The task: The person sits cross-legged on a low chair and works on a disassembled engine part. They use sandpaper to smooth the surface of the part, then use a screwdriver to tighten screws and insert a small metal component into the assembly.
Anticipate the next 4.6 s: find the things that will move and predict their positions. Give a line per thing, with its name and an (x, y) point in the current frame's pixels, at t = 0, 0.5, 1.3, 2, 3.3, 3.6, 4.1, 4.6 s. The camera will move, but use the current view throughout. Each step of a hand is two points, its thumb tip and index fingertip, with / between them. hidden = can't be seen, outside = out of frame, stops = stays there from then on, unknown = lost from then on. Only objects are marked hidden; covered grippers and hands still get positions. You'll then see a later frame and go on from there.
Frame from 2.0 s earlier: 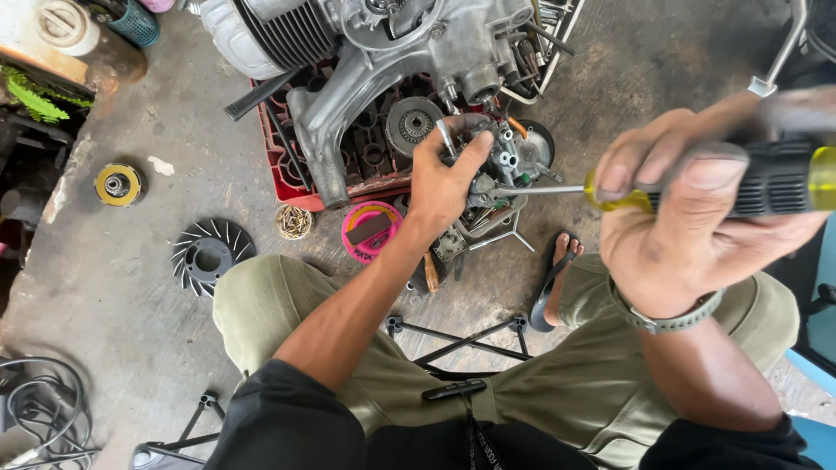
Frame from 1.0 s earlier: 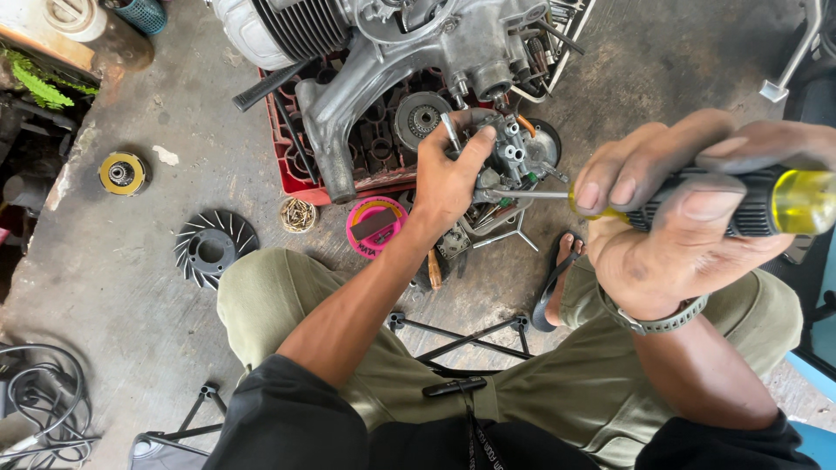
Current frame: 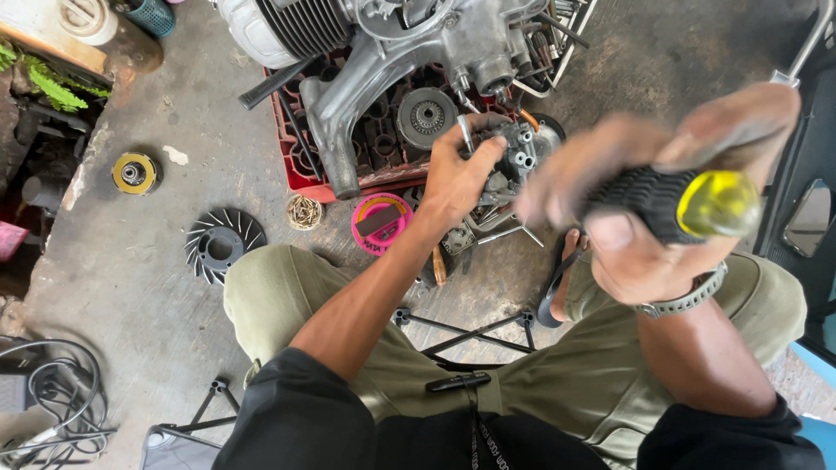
yellow and black screwdriver: (627, 202) (517, 173) (480, 176) (483, 173) (545, 161) (535, 161) (549, 190) (587, 199)
grey metal carburetor body: (507, 164) (456, 161) (445, 166) (445, 164) (443, 162) (444, 162) (454, 168) (466, 176)
left hand: (500, 142)/(503, 126) (446, 149)/(454, 134) (434, 150)/(438, 139) (432, 151)/(437, 138) (428, 147)/(434, 133) (430, 150)/(435, 132) (439, 156)/(445, 139) (450, 160)/(456, 145)
right hand: (613, 221)/(686, 160) (534, 215)/(535, 110) (490, 197)/(512, 128) (505, 186)/(528, 119) (563, 187)/(655, 96) (552, 184)/(628, 83) (577, 181)/(633, 152) (639, 191)/(747, 177)

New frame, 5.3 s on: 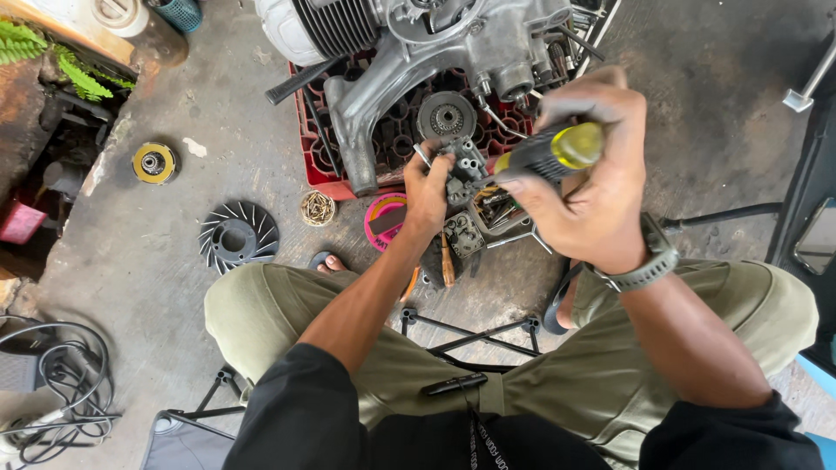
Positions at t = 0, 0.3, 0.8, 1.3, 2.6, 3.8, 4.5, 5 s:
yellow and black screwdriver: (529, 158) (518, 169) (534, 168) (535, 160) (576, 158) (540, 152) stops
grey metal carburetor body: (461, 171) (462, 174) (461, 174) (461, 159) (459, 143) (453, 142) (455, 145) (460, 148)
left hand: (450, 158)/(452, 148) (451, 165)/(455, 151) (449, 162)/(452, 150) (448, 149)/(452, 134) (446, 130)/(450, 112) (437, 132)/(441, 115) (438, 135)/(441, 120) (443, 137)/(446, 122)
right hand: (511, 175)/(554, 110) (502, 186)/(559, 143) (520, 179)/(582, 149) (517, 169)/(584, 135) (573, 167)/(658, 130) (540, 173)/(599, 97) (568, 160)/(604, 101) (543, 174)/(578, 115)

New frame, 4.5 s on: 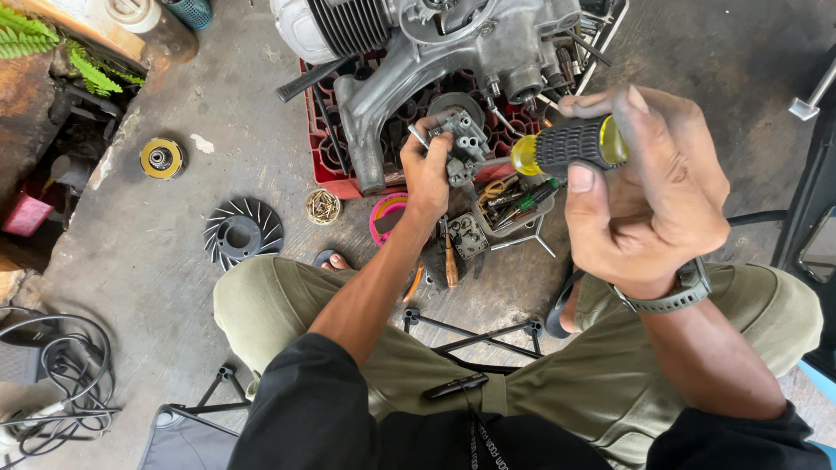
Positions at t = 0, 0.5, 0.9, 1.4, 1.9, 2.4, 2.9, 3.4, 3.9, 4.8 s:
yellow and black screwdriver: (559, 149) (556, 149) (560, 147) (561, 155) (561, 150) (568, 150) (573, 147) (576, 147) (574, 143) (560, 148)
right hand: (585, 158)/(625, 99) (561, 170)/(597, 113) (578, 159)/(636, 92) (576, 165)/(632, 107) (576, 172)/(623, 107) (602, 165)/(643, 94) (602, 165)/(663, 87) (592, 162)/(664, 74) (582, 163)/(646, 92) (563, 169)/(631, 105)

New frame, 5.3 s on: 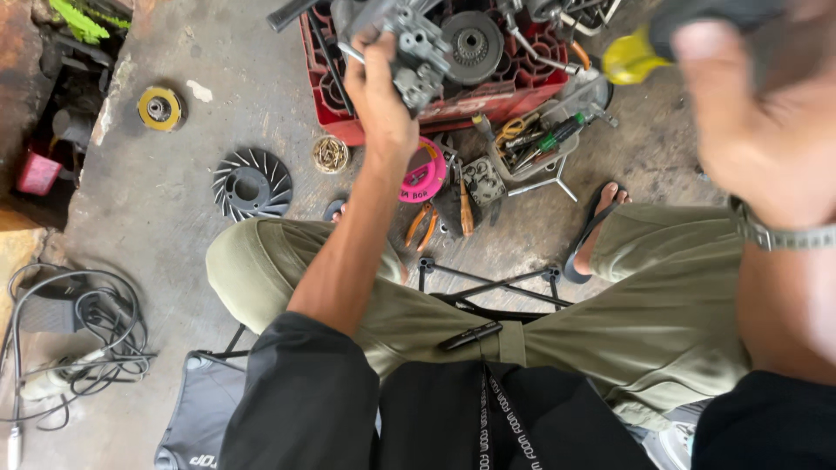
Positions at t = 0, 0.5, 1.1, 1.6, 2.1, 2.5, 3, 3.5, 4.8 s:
grey metal carburetor body: (415, 55) (393, 66) (393, 71) (414, 87) (397, 91) (402, 94) (411, 89) (426, 105) (417, 98)
left hand: (391, 40)/(394, 29) (360, 42)/(364, 47) (367, 52)/(375, 50) (395, 74)/(398, 55) (376, 77)/(379, 55) (380, 78)/(383, 57) (389, 70)/(394, 51) (406, 85)/(410, 53) (398, 78)/(402, 44)

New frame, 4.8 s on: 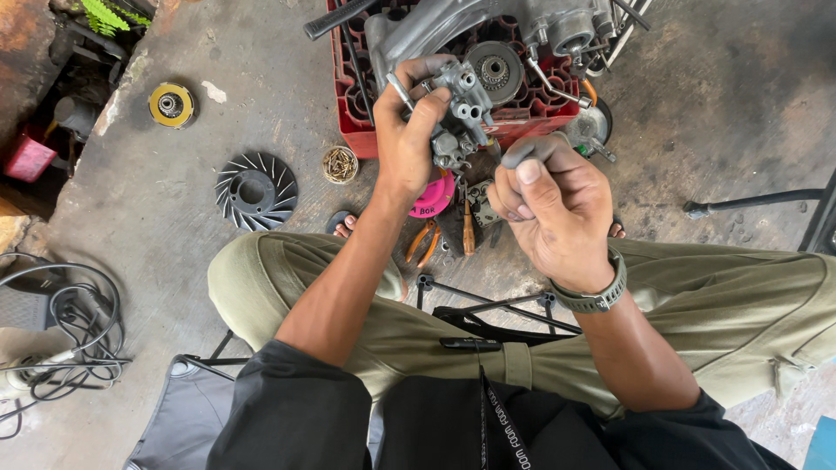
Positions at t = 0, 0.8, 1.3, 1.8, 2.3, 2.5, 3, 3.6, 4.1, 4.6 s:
small metal screw with spring: hidden hidden hidden (529, 144) (516, 141) (508, 138) (505, 141) (501, 136) (510, 129) (509, 122)
left hand: (444, 94)/(450, 65) (443, 93)/(448, 64) (444, 92)/(449, 64) (444, 95)/(451, 65) (454, 104)/(462, 69) (458, 106)/(467, 70) (462, 105)/(467, 70) (464, 104)/(465, 71) (463, 102)/(461, 72) (461, 102)/(456, 71)
right hand: (524, 170)/(508, 166) (547, 165)/(549, 185) (532, 160)/(491, 158) (547, 146)/(513, 127) (518, 151)/(522, 120) (511, 147)/(529, 125) (512, 145)/(512, 127) (501, 149)/(506, 133) (507, 142)/(525, 121) (513, 130)/(525, 120)

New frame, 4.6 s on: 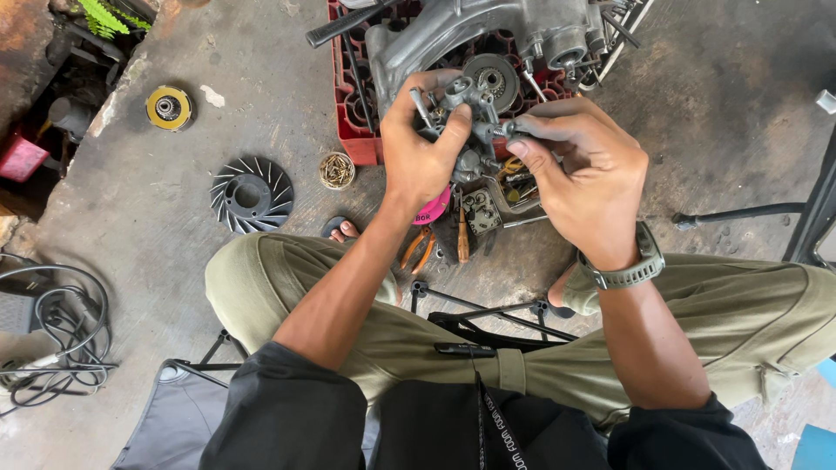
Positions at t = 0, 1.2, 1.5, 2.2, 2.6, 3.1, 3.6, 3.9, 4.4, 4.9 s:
grey metal carburetor body: (472, 124) (474, 137) (475, 139) (478, 137) (479, 141) (485, 134) (484, 138) (483, 139) (444, 110) (431, 114)
small metal screw with spring: (509, 129) (522, 165) (520, 171) (528, 174) (526, 182) (530, 174) (517, 166) (512, 166) hidden hidden
left hand: (463, 109)/(458, 80) (490, 140)/(478, 92) (493, 140)/(484, 90) (491, 145)/(488, 93) (496, 148)/(490, 97) (493, 138)/(490, 92) (484, 126)/(486, 91) (480, 122)/(488, 91) (421, 85)/(413, 102) (408, 89)/(403, 101)
right hand: (513, 137)/(524, 127) (524, 173)/(537, 166) (524, 172)/(536, 171) (535, 180)/(547, 192) (528, 187)/(545, 195) (514, 184)/(523, 158) (507, 175)/(514, 148) (506, 173)/(509, 147) (515, 144)/(501, 141) (422, 206)/(423, 205)

